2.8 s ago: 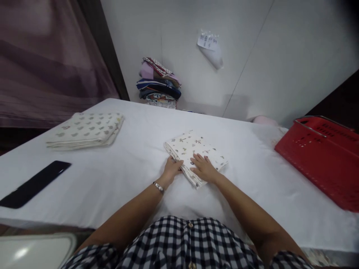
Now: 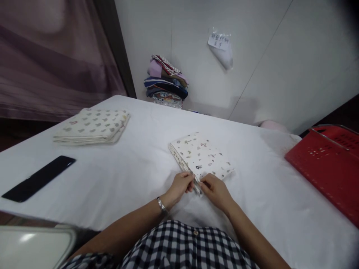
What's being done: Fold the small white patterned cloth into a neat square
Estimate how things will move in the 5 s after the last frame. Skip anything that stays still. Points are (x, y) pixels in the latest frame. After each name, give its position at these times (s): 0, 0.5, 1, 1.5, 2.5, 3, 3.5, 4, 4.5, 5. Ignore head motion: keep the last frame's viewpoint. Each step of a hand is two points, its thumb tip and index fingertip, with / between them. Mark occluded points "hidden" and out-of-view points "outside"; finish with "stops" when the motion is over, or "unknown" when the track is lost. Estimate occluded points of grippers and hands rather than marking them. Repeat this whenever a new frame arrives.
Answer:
left hand: (195, 176)/(194, 182) (195, 174)/(194, 181) (190, 167)/(189, 169) (188, 163)/(188, 166) (185, 160)/(183, 165) (185, 157)/(184, 164) (185, 155)/(184, 159) (180, 157)/(179, 160) (181, 154)/(181, 156) (179, 155)/(178, 154)

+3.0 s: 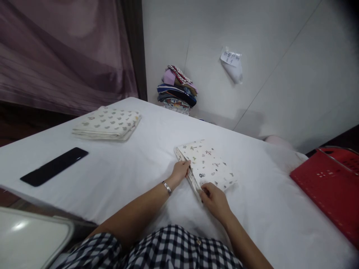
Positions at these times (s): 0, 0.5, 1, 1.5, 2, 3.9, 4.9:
left hand: (190, 162)/(189, 169) (190, 161)/(189, 164) (185, 162)/(184, 165) (186, 159)/(186, 161) (184, 159)/(183, 159) unknown
right hand: (202, 191)/(202, 192) (202, 190)/(201, 192) (200, 189)/(202, 193) (200, 190)/(201, 192) (200, 189)/(200, 188) (203, 189)/(199, 191) (198, 170)/(196, 172)

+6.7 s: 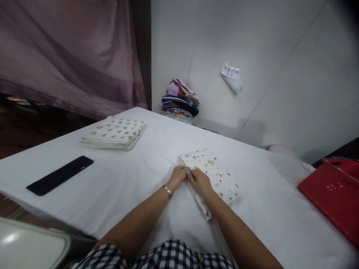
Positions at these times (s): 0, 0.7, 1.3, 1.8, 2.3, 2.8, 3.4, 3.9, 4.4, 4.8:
small white patterned cloth: (210, 178) (210, 178) (210, 177) (210, 178) (209, 176) (208, 176) (207, 177) (217, 176) (219, 176) (220, 176)
left hand: (189, 168)/(188, 174) (189, 166)/(188, 171) (185, 162)/(183, 164) (183, 160)/(180, 160) (183, 159)/(178, 157) (189, 157)/(185, 155) (189, 161)/(185, 160) (195, 173)/(191, 170) (195, 169)/(190, 167) (194, 174)/(191, 166)
right hand: (190, 176)/(189, 176) (200, 196)/(197, 194) (200, 208)/(196, 196) (202, 216)/(196, 201) (202, 221)/(196, 207) (242, 192)/(242, 187) (239, 179)/(240, 175) (243, 172)/(248, 170) (256, 200)/(254, 201) (248, 197)/(248, 205)

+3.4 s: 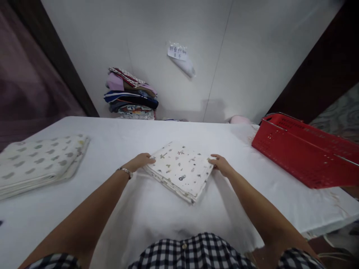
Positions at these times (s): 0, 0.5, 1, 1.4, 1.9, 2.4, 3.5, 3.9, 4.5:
small white patterned cloth: (181, 170) (190, 164) stops
left hand: (157, 162)/(153, 162) (166, 172)/(162, 170) (165, 168)/(161, 167) (165, 173)/(160, 166) (167, 178)/(166, 170) (165, 178)/(166, 171) stops
right hand: (209, 159)/(210, 155) (212, 151)/(216, 147) (225, 171)/(224, 172) (218, 172)/(220, 178) (220, 173)/(223, 178) (219, 175)/(223, 178) (220, 179)/(225, 181) (221, 178)/(223, 180) (223, 174)/(223, 176)

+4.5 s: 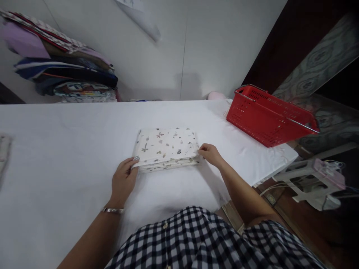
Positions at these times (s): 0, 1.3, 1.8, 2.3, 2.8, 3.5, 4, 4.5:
left hand: (136, 167)/(138, 162) (151, 165)/(155, 161) (163, 164)/(167, 165) (169, 162)/(171, 165) (171, 161)/(173, 162) (170, 163)/(172, 163) (163, 171)/(170, 165) (119, 170)/(123, 170)
right hand: (200, 152)/(200, 153) (193, 161)/(189, 160) (191, 158)/(189, 160) (189, 160)/(188, 161) (190, 158)/(189, 161) (189, 161)/(187, 161) (185, 165)/(181, 158) (181, 175)/(175, 164)

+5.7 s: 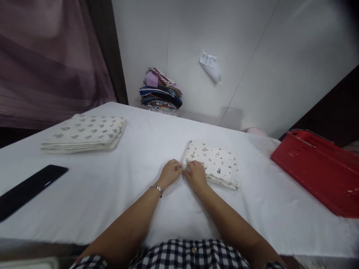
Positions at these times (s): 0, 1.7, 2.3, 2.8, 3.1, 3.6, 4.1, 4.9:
small white patterned cloth: (211, 163) (209, 162) (205, 165) (202, 175) (203, 174) (203, 177) (199, 177) (200, 178)
left hand: (181, 168)/(184, 170) (186, 162)/(181, 158) (184, 163)/(178, 157) (178, 179)/(169, 168) (179, 173)/(168, 163) (177, 175)/(171, 165) (176, 156)/(177, 159) (182, 152)/(183, 148)
right hand: (185, 171)/(186, 165) (239, 170)/(240, 170) (227, 176)/(228, 177) (228, 182)/(230, 186) (230, 180)/(228, 183) (229, 186)/(234, 177) (213, 171)/(215, 161) (212, 174)/(214, 164)

